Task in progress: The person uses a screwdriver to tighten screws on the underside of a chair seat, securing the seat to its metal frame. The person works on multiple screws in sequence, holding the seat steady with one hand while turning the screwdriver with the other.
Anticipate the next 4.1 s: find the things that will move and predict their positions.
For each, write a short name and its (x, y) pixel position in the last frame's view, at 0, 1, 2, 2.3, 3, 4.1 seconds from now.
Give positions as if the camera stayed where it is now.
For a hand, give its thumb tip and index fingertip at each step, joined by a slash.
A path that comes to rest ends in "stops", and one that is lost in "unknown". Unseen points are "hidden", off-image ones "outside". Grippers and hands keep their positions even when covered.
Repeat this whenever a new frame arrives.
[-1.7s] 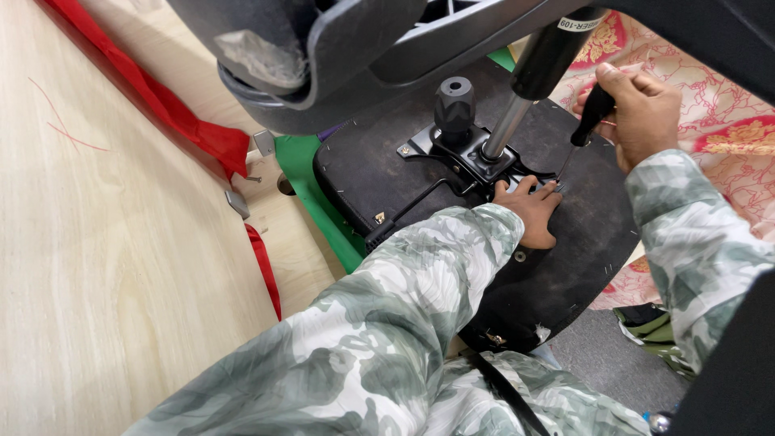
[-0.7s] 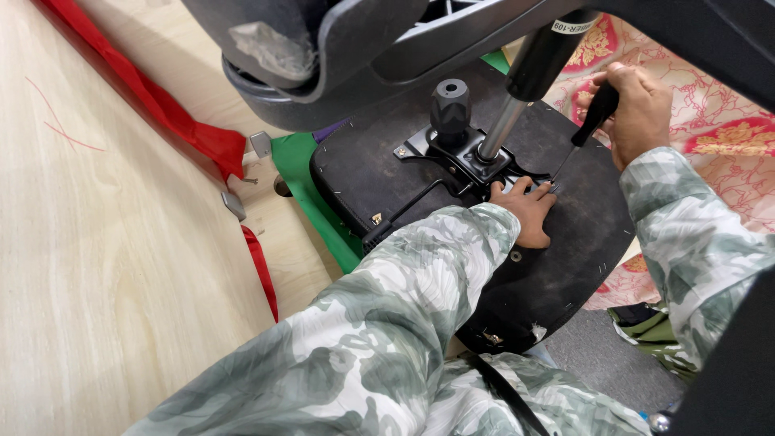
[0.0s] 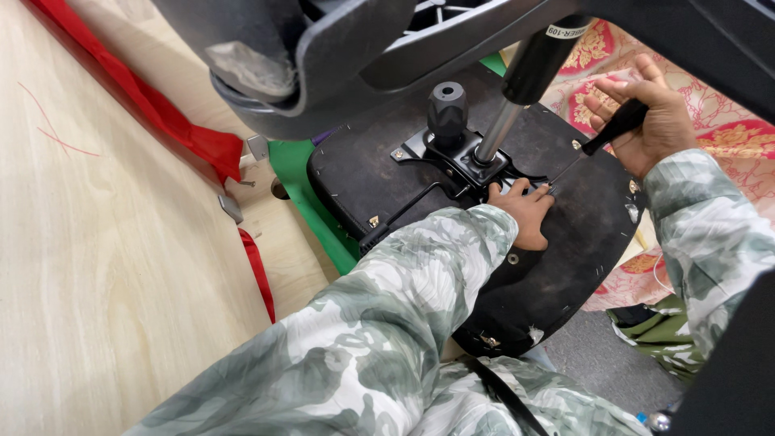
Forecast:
black-handled screwdriver: (601, 139) (595, 145) (582, 138) (581, 139) (587, 137) (588, 139)
right hand: (629, 83)/(629, 60) (631, 84)/(620, 100) (606, 74)/(595, 88) (618, 51)/(603, 84) (613, 78)/(607, 85) (612, 67)/(603, 92)

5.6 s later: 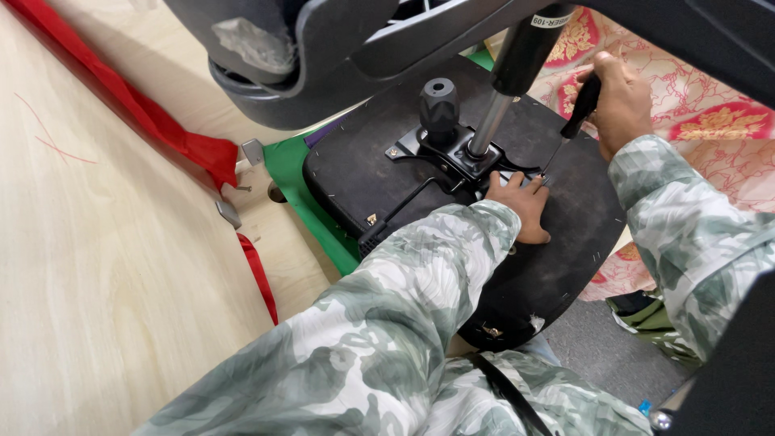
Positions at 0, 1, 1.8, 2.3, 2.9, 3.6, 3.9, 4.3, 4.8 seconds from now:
black-handled screwdriver: (574, 125) (575, 128) (585, 126) (590, 133) (590, 131) (562, 145) (517, 242) (526, 282) (538, 296)
left hand: (541, 239)/(540, 192) (542, 242)/(542, 190) (542, 241)/(543, 189) (542, 241)/(543, 190) (540, 241)/(543, 190) (538, 242)/(532, 202) (482, 252)/(480, 226) (442, 254)/(451, 248) (458, 245)/(433, 208)
right hand: (608, 58)/(590, 74) (615, 66)/(594, 83) (634, 53)/(609, 71) (617, 75)/(608, 88) (638, 66)/(617, 81) (544, 123)/(553, 109) (486, 240)/(479, 214) (467, 274)/(466, 236) (473, 268)/(477, 223)

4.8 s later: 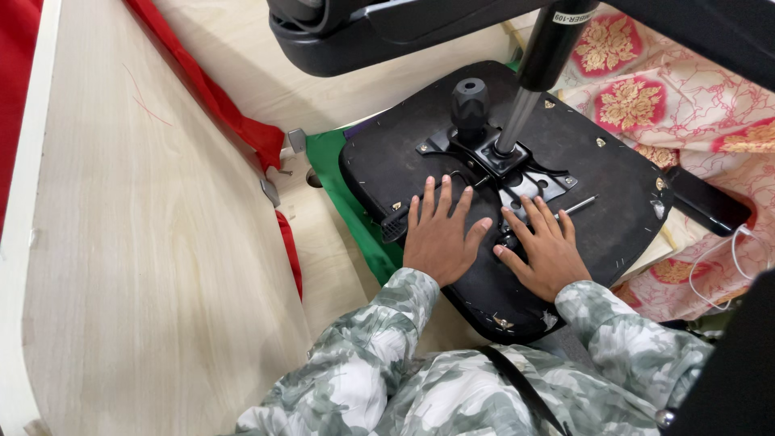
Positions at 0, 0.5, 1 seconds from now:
left hand: (486, 223)/(466, 190) (499, 181)/(450, 120) (429, 132)/(458, 182)
right hand: (499, 251)/(507, 209) (533, 190)/(564, 126) (658, 123)/(573, 204)

